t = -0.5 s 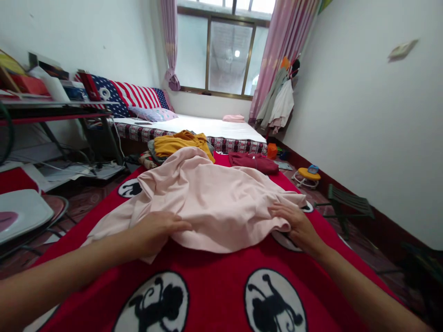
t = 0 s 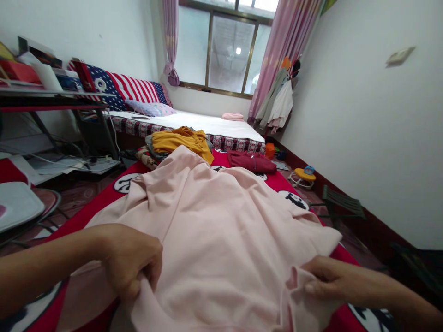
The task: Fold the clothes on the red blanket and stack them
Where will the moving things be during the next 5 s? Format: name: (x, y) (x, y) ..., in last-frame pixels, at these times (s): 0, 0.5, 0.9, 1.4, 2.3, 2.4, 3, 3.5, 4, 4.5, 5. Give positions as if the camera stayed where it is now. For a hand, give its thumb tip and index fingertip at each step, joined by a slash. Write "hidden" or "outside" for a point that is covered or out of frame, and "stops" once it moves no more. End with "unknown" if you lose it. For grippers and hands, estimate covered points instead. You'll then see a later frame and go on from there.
light pink sweatshirt: (218, 242) (219, 235) (214, 234) (203, 235) (206, 237) (207, 237) (210, 228) (224, 193) (224, 196) (222, 194) (225, 220)
right hand: (308, 277)/(313, 275) (282, 205)/(283, 201) (289, 192)/(291, 189) (222, 206)/(228, 183) (255, 193)/(259, 189) (256, 194)/(257, 192) (269, 179)/(268, 179) (265, 172)/(270, 159) (309, 270)/(278, 247) (280, 232)/(277, 231) (321, 271)/(324, 280)

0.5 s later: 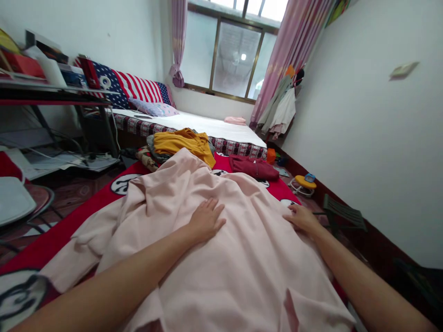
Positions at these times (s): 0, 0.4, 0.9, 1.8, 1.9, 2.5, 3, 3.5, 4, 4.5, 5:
light pink sweatshirt: (218, 244) (213, 244) (202, 244) (205, 245) (205, 245) (210, 237) (225, 200) (225, 203) (224, 201) (227, 232) (227, 241)
left hand: (225, 219)/(223, 207) (225, 219)/(224, 206) (224, 220)/(224, 207) (199, 184)/(194, 167) (195, 181)/(188, 163) (184, 170)/(189, 173) (213, 179)/(218, 163) (146, 237)/(171, 225) (160, 231)/(170, 232) (115, 274)/(121, 292) (226, 210)/(233, 204)
right hand: (285, 215)/(286, 210) (295, 203)/(297, 200) (223, 214)/(230, 189) (257, 201)/(261, 197) (258, 201)/(259, 200) (273, 188)/(272, 188) (268, 180)/(274, 166) (314, 289)/(282, 261) (283, 245)/(280, 244) (330, 293)/(333, 304) (244, 231)/(237, 220)

